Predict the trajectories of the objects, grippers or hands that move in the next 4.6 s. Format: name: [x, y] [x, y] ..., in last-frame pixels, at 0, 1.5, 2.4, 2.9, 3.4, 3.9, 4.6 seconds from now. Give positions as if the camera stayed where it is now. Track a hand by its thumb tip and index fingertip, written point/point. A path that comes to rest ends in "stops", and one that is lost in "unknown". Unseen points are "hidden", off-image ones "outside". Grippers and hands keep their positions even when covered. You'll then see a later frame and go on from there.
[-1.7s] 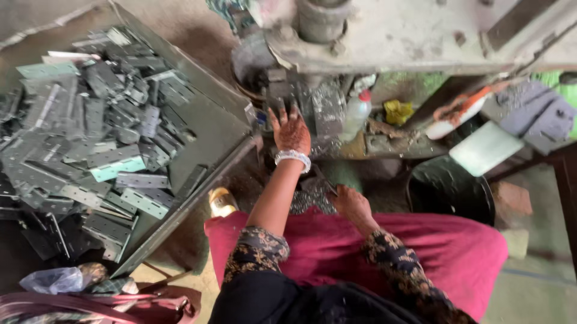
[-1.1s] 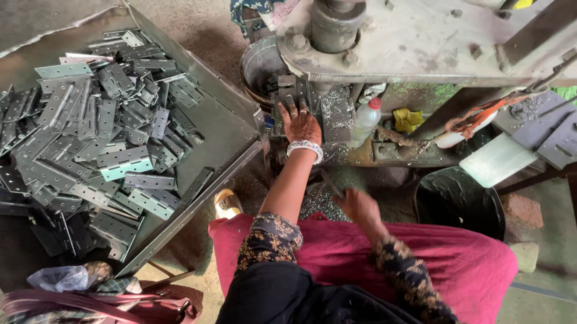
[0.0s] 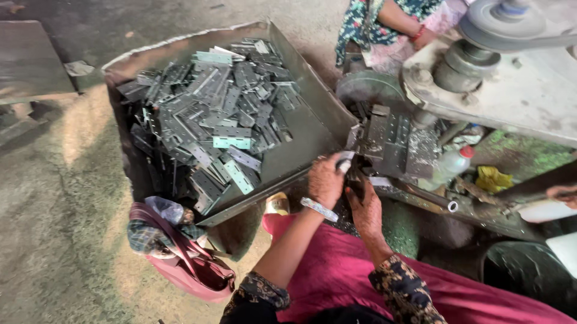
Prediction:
metal press lever handle: [413, 191] [411, 216] [412, 219] [454, 209] [439, 208] [420, 222] [421, 227]
steel hinge: [355, 174] [403, 137] [407, 129] [408, 168] [416, 146] [417, 139] [418, 139]
left hand: [340, 171]/[340, 156] [404, 165]/[401, 155] [407, 147]/[405, 137] [398, 191]/[402, 183] [421, 180]/[414, 173] [423, 169]/[411, 160] [418, 173]/[412, 163]
right hand: [351, 193]/[359, 177] [405, 231]/[421, 244] [407, 231]/[421, 235] [445, 201]/[462, 189] [436, 206]/[446, 207] [420, 229]/[429, 229] [417, 244]/[419, 238]

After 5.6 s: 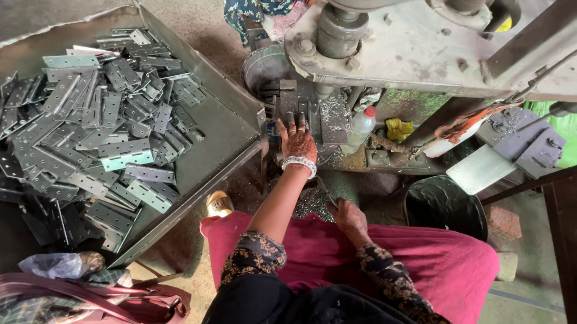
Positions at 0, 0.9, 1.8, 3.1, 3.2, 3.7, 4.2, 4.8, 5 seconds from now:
metal press lever handle: [328, 196] [329, 192] [335, 197] [333, 173] [330, 170] [335, 161] [343, 163] [338, 183] [336, 197]
steel hinge: hidden hidden hidden [210, 148] [222, 147] [308, 182] [312, 128] [311, 107] [311, 108]
left hand: [308, 142]/[307, 130] [307, 130]/[305, 123] [312, 124]/[309, 110] [204, 161]/[202, 154] [230, 153]/[227, 146] [308, 187]/[299, 177] [317, 153]/[315, 142] [321, 139]/[312, 128] [322, 138]/[313, 127]
right hand: [327, 198]/[339, 200] [328, 195]/[343, 197] [330, 204]/[342, 202] [334, 182]/[346, 171] [322, 176]/[335, 163] [320, 198]/[316, 190] [342, 160]/[349, 157] [339, 196]/[351, 192] [334, 206]/[346, 207]

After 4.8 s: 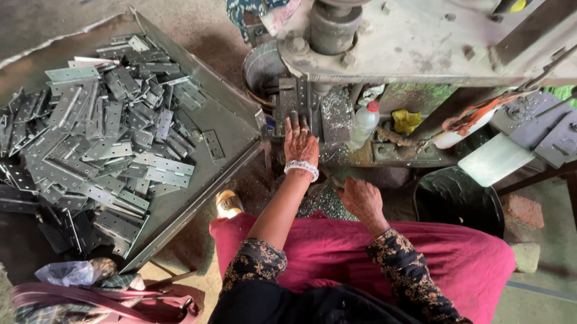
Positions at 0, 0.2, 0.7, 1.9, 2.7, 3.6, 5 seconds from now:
metal press lever handle: [336, 182] [335, 196] [334, 194] [347, 165] [342, 169] [341, 187] [347, 178]
steel hinge: [304, 106] [303, 107] [304, 107] [315, 138] [312, 108] [313, 109] [289, 130]
left hand: [316, 138]/[306, 128] [316, 137]/[307, 127] [308, 135]/[307, 129] [303, 160]/[308, 149] [322, 139]/[314, 130] [317, 138]/[313, 133] [297, 144]/[293, 132]
right hand: [337, 195]/[350, 191] [333, 206]/[346, 207] [330, 201]/[345, 203] [343, 165]/[354, 157] [336, 173]/[349, 165] [340, 196]/[356, 194] [344, 186]/[358, 173]

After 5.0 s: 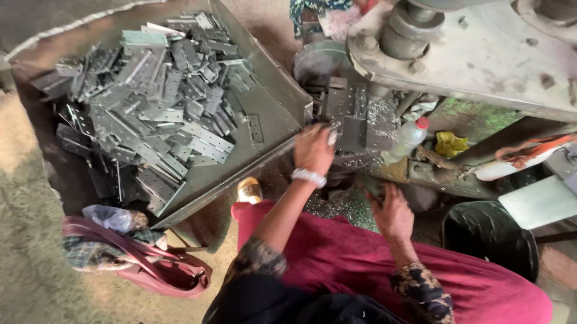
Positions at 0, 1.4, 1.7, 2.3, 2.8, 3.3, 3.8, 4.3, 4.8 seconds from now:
metal press lever handle: [371, 187] [372, 169] [372, 169] [370, 184] [367, 191] [372, 196] [370, 201] stops
steel hinge: [255, 129] [338, 191] [335, 177] [352, 113] [355, 109] [358, 98] [359, 101] stops
left hand: [330, 143]/[328, 131] [337, 185]/[334, 180] [326, 167]/[326, 161] [357, 149]/[350, 138] [355, 148]/[350, 138] [358, 137]/[357, 126] [355, 129]/[354, 117] [354, 136]/[353, 122] [359, 132]/[356, 121]
right hand: [368, 195]/[385, 185] [341, 201]/[343, 187] [348, 183]/[364, 162] [369, 193]/[381, 195] [368, 202]/[376, 200] [366, 199]/[380, 201] [369, 195]/[381, 199] [366, 206]/[377, 211] [362, 203]/[376, 204]

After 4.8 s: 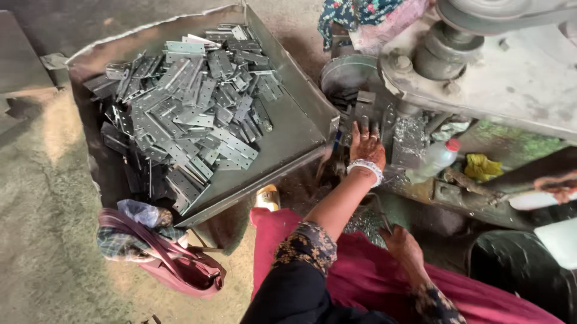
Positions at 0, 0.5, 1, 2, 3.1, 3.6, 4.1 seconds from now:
metal press lever handle: [383, 219] [384, 214] [385, 216] [387, 220] [387, 211] stops
right hand: [378, 222]/[393, 224] [378, 222]/[396, 223] [382, 223]/[398, 229] [382, 228]/[397, 233] [384, 223]/[401, 228] [385, 220]/[402, 221] [386, 218]/[405, 220]

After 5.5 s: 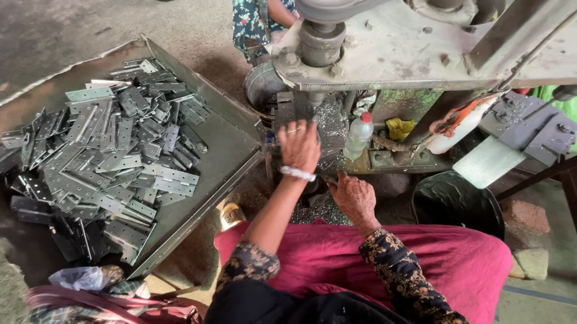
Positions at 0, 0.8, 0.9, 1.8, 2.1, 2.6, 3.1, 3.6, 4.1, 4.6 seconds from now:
metal press lever handle: [332, 182] [331, 194] [332, 197] [333, 194] [336, 199] [325, 169] [323, 171] [332, 170] [332, 181] [338, 181]
shiny steel hinge: [171, 180] [171, 180] [171, 180] [171, 180] [171, 180] [190, 161] [205, 170] [306, 130] [304, 121] [301, 108]
left hand: [315, 137]/[312, 126] [311, 144]/[306, 140] [307, 147]/[306, 142] [308, 135]/[306, 128] [309, 127]/[307, 121] [204, 163]/[200, 156] [207, 171]/[209, 174] [303, 134]/[298, 119] [317, 144]/[306, 133] [312, 137]/[306, 129]
right hand: [329, 183]/[342, 179] [331, 208]/[346, 207] [329, 204]/[345, 203] [331, 204]/[344, 201] [333, 203]/[345, 203] [334, 166]/[342, 156] [334, 165]/[344, 162] [331, 175]/[346, 170] [329, 190]/[342, 179] [334, 192]/[347, 188]

